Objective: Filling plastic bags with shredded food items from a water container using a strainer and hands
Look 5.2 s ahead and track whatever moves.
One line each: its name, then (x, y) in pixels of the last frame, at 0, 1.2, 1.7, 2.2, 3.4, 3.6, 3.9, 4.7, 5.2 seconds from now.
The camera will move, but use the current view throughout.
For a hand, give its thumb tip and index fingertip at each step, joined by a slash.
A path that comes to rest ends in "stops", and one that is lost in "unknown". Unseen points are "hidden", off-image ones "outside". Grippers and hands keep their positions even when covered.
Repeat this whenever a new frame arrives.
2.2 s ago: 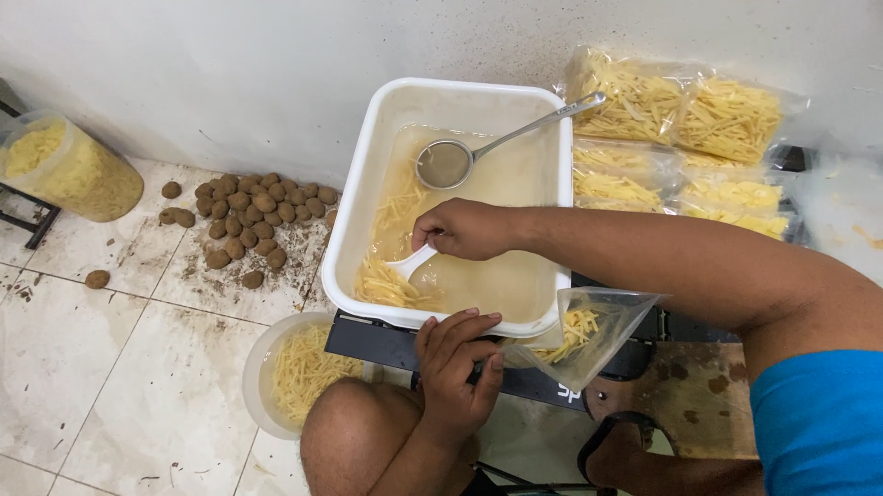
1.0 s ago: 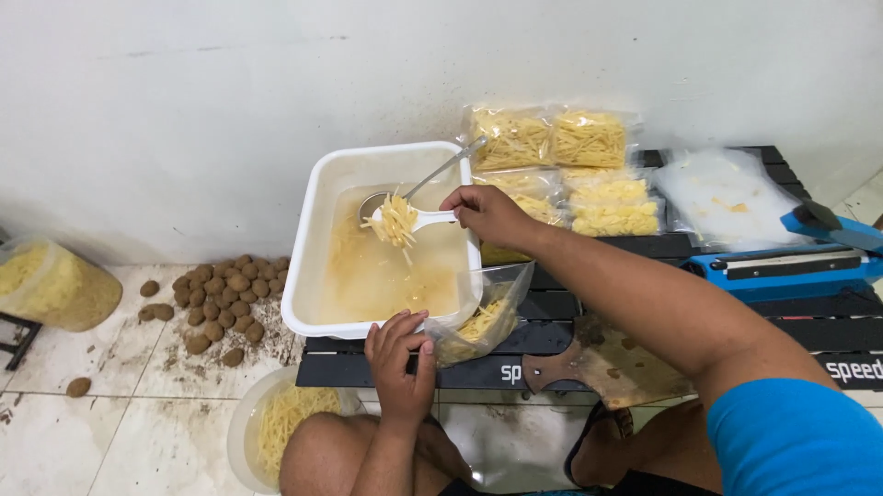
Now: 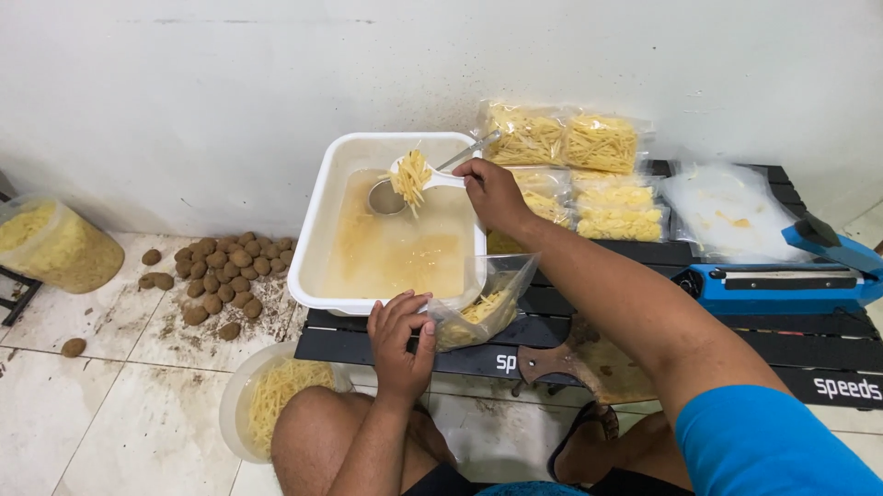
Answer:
white plastic spoon: (432, 178) (427, 157) (433, 197) (439, 215) (442, 222) (448, 241) (415, 263) (364, 254) (409, 229)
scoop of shredded potato: (411, 178) (406, 157) hidden hidden hidden hidden hidden hidden hidden
right hand: (469, 180)/(455, 175) (469, 155)/(455, 152) (463, 184)/(452, 183) (456, 194)/(449, 201) (456, 198)/(454, 204) (463, 216)/(457, 231) (426, 243)/(420, 258) (390, 232)/(372, 240) (431, 210)/(422, 215)

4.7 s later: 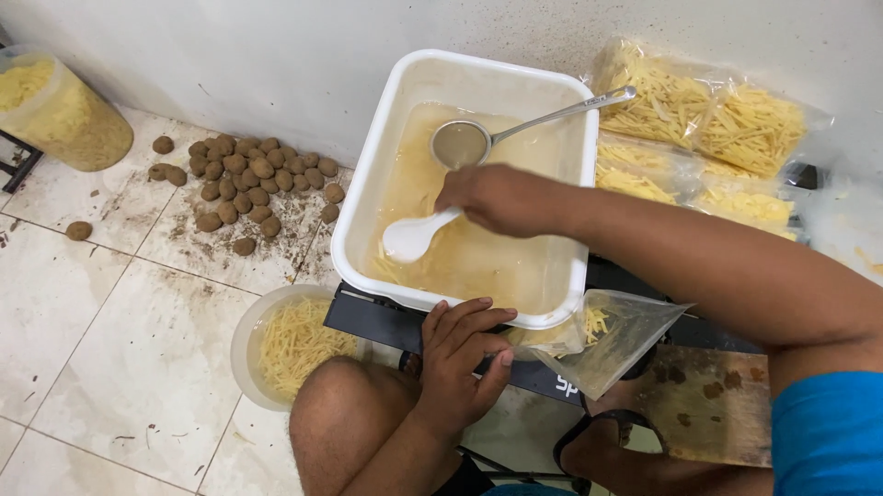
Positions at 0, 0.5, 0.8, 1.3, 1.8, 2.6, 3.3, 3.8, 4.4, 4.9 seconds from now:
white plastic spoon: (426, 229) (483, 202) (445, 219) (442, 191) (486, 90) (467, 92) (500, 153) stops
metal strainer with long handle: (493, 138) (493, 138) (493, 138) (493, 138) (493, 138) (493, 138) (493, 151) (492, 158) (471, 140) (442, 231)
scoop of shredded potato: hidden hidden hidden hidden (419, 170) (419, 170) (419, 170) (419, 170) (422, 165) (400, 244)
right hand: (463, 206)/(438, 211) (513, 181)/(498, 183) (476, 195)/(460, 202) (482, 170)/(450, 170) (522, 83)/(502, 70) (487, 40)/(469, 43) (561, 153)/(584, 139) (537, 178)/(573, 161) (538, 152)/(538, 164) (522, 224)/(512, 230)

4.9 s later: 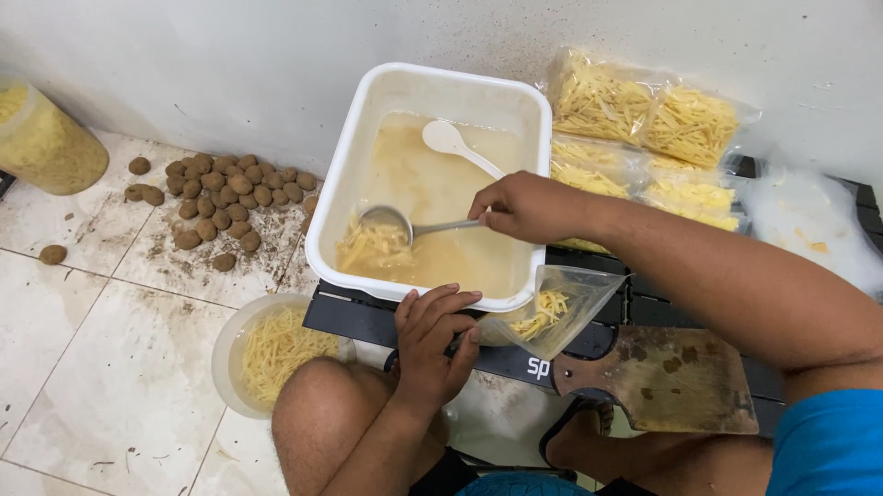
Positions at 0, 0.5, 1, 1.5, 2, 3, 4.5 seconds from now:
metal strainer with long handle: (414, 230) (420, 226) (473, 193) (486, 198) (489, 206) (479, 222) (495, 224)
scoop of shredded potato: (374, 244) (377, 234) (435, 174) (444, 179) (449, 182) (442, 199) (459, 204)
right hand: (486, 219)/(479, 226) (501, 207)/(489, 216) (549, 203)/(536, 201) (562, 216)/(549, 216) (556, 227)/(544, 227) (547, 237)/(543, 239) (562, 233)/(559, 237)

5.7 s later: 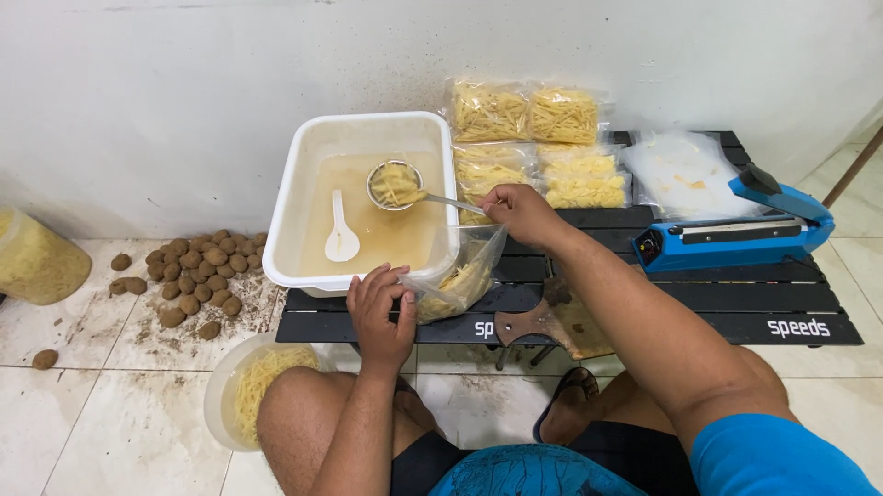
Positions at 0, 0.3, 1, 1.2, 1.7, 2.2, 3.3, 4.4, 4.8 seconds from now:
metal strainer with long handle: (425, 196) (427, 199) (425, 199) (423, 210) (429, 222) (448, 235) (460, 224) (473, 200) (484, 209)
scoop of shredded potato: (396, 186) (400, 193) (395, 187) (392, 202) (398, 218) (417, 241) (425, 224) (431, 200) (445, 212)
left hand: (409, 291)/(410, 297) (409, 290)/(411, 298) (411, 291)/(410, 297) (409, 290)/(411, 298) (411, 291)/(411, 296) (410, 291)/(411, 296) (420, 294)/(414, 290) (406, 239)/(405, 253) (401, 230)/(403, 239)
right hand: (486, 206)/(478, 208) (487, 206)/(481, 208) (488, 212)/(484, 216) (486, 215)/(484, 220) (504, 216)/(498, 222) (531, 220)/(527, 232) (546, 209)/(543, 223) (581, 200)/(580, 211) (586, 194)/(587, 205)

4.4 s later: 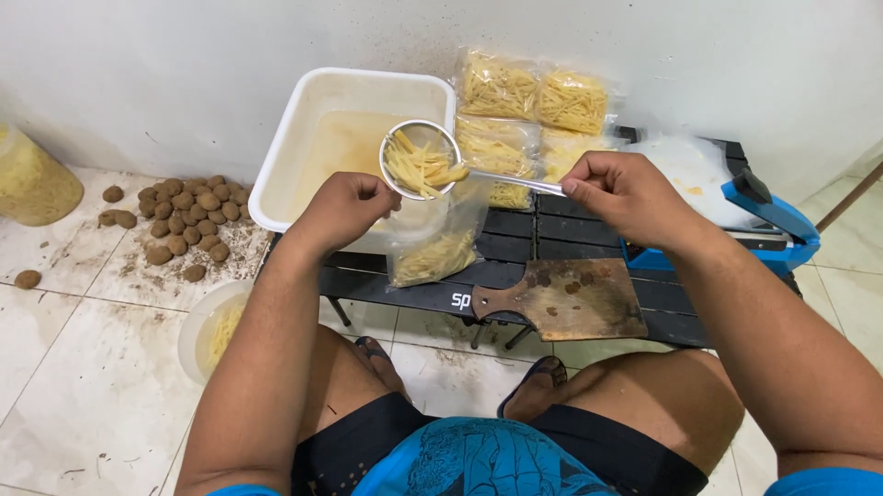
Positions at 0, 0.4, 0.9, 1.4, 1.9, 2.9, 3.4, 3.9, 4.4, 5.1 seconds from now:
metal strainer with long handle: (464, 169) (473, 180) (485, 209) (492, 268) (489, 250) (489, 238) (493, 223) (449, 108) (432, 128) (429, 131)
clear plastic bag of shredded potato: (436, 237) (432, 239) (435, 248) (471, 250) (455, 251) stops
scoop of shredded potato: (421, 164) (434, 179) (449, 224) hidden hidden hidden hidden hidden hidden hidden
left hand: (392, 201)/(390, 215) (388, 192)/(390, 201) (408, 188)/(402, 210) (456, 217)/(454, 232) (431, 202)/(422, 223) (449, 292)/(426, 263) stops
right hand: (570, 184)/(567, 195) (575, 178)/(574, 190) (562, 191)/(573, 187) (609, 271)/(579, 271) (589, 260)/(555, 248) (591, 246)/(573, 236) (606, 226)/(582, 219) (530, 114)/(521, 114) (484, 94)/(481, 105) (467, 77)/(469, 69)

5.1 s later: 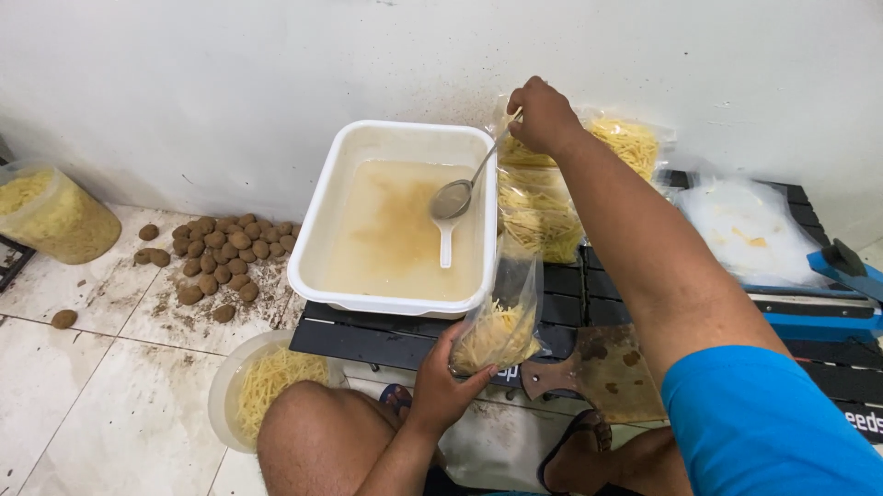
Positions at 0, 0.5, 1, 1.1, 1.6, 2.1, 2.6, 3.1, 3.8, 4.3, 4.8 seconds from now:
clear plastic bag of shredded potato: (501, 320) (496, 314) (522, 317) (532, 331) (587, 392) (619, 426) (637, 414) (628, 410) (625, 408) (645, 416) (591, 306)
left hand: (494, 366)/(471, 321) (494, 367)/(469, 323) (521, 425)/(484, 332) (524, 428)/(493, 363) (569, 450)/(535, 402) (593, 465)/(563, 424) outside/(576, 425) (598, 489)/(568, 423) (585, 475)/(557, 423) (593, 471)/(568, 418) (606, 414)/(564, 359)
right hand: (510, 125)/(511, 116) (539, 191)/(548, 197) (534, 386)/(526, 349) (556, 402)/(537, 361) (613, 447)/(595, 417) (685, 444)/(646, 435) (781, 442)/(705, 392) (783, 411)/(708, 384) (709, 402)/(706, 402) (788, 421)/(757, 348) (619, 383)/(580, 319)

